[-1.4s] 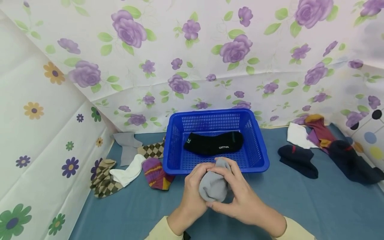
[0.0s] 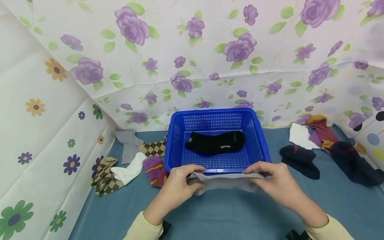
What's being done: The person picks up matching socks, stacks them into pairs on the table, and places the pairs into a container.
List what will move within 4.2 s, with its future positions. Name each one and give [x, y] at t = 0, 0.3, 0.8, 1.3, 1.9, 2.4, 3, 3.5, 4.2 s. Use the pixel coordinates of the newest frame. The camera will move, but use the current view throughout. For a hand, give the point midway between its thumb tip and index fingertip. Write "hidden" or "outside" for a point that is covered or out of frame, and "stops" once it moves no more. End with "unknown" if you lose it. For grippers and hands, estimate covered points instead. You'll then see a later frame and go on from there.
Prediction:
gray sock: [227, 181] [228, 196] [223, 197] stops
left hand: [204, 177] [196, 190] [191, 185] [193, 187] [191, 190] [203, 193] [201, 195] [201, 197] [192, 175]
right hand: [243, 175] [248, 189] [246, 197] [246, 199] [243, 200] [242, 196] [242, 198] [242, 198] [246, 179]

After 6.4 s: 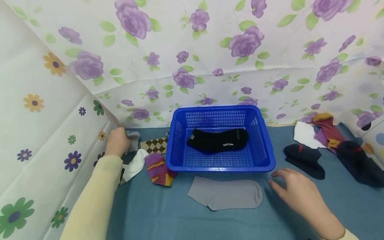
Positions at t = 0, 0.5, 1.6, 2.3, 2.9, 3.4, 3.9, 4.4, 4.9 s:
gray sock: [133, 140] [143, 120] [229, 185] [234, 181] [229, 185] [225, 188] stops
left hand: [125, 137] [136, 123] [225, 173] [227, 170] [219, 168] [205, 178] [194, 185] [195, 182] [196, 185]
right hand: [265, 179] [251, 186] [228, 173] [232, 168] [237, 178] [244, 189] [247, 198] [248, 192] [249, 189]

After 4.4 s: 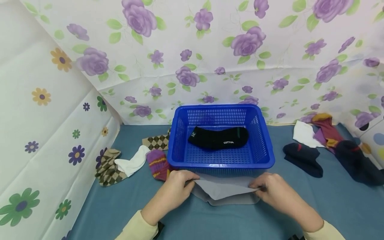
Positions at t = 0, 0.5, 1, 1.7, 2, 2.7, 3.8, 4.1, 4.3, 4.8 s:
left hand: [196, 178] [197, 180] [196, 185] [193, 182] [192, 186] [213, 193] [209, 189] [196, 178] [193, 174] [193, 173]
right hand: [248, 188] [249, 185] [247, 187] [249, 190] [249, 194] [239, 187] [242, 187] [248, 180] stops

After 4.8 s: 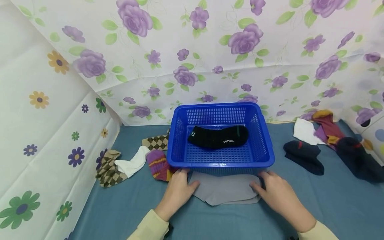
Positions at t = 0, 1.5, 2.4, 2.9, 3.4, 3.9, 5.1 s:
gray sock: [224, 189] [226, 191] [222, 189] [222, 178] [222, 147] [216, 126] [216, 134]
left hand: [193, 172] [197, 185] [192, 185] [193, 170] [191, 151] [192, 125] [194, 129]
right hand: [250, 179] [251, 187] [252, 190] [253, 176] [250, 142] [237, 120] [235, 127]

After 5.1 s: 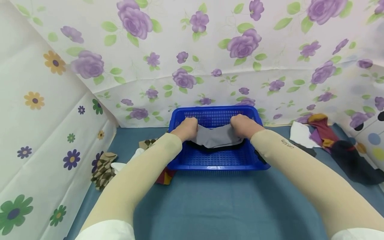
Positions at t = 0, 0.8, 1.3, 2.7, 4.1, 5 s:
white sock: [302, 135] [302, 135] [302, 135] [302, 135] [295, 128] [289, 123]
left hand: [192, 131] [194, 135] [194, 133] [214, 170] [206, 184] [205, 186]
right hand: [233, 130] [229, 134] [227, 133] [243, 167] [287, 131] [284, 128]

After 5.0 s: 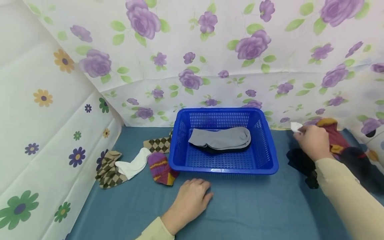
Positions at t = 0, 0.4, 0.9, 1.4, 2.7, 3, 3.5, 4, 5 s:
white sock: [296, 127] [279, 134] [236, 176] [233, 178] [233, 180] [231, 174] [235, 173] [235, 184] [228, 194]
left hand: [209, 189] [221, 193] [226, 170] [225, 177] [228, 172] [228, 172] [226, 178] [216, 181] [210, 195]
right hand: [291, 132] [276, 139] [238, 174] [227, 176] [228, 173] [229, 170] [238, 163] [247, 178] [246, 187]

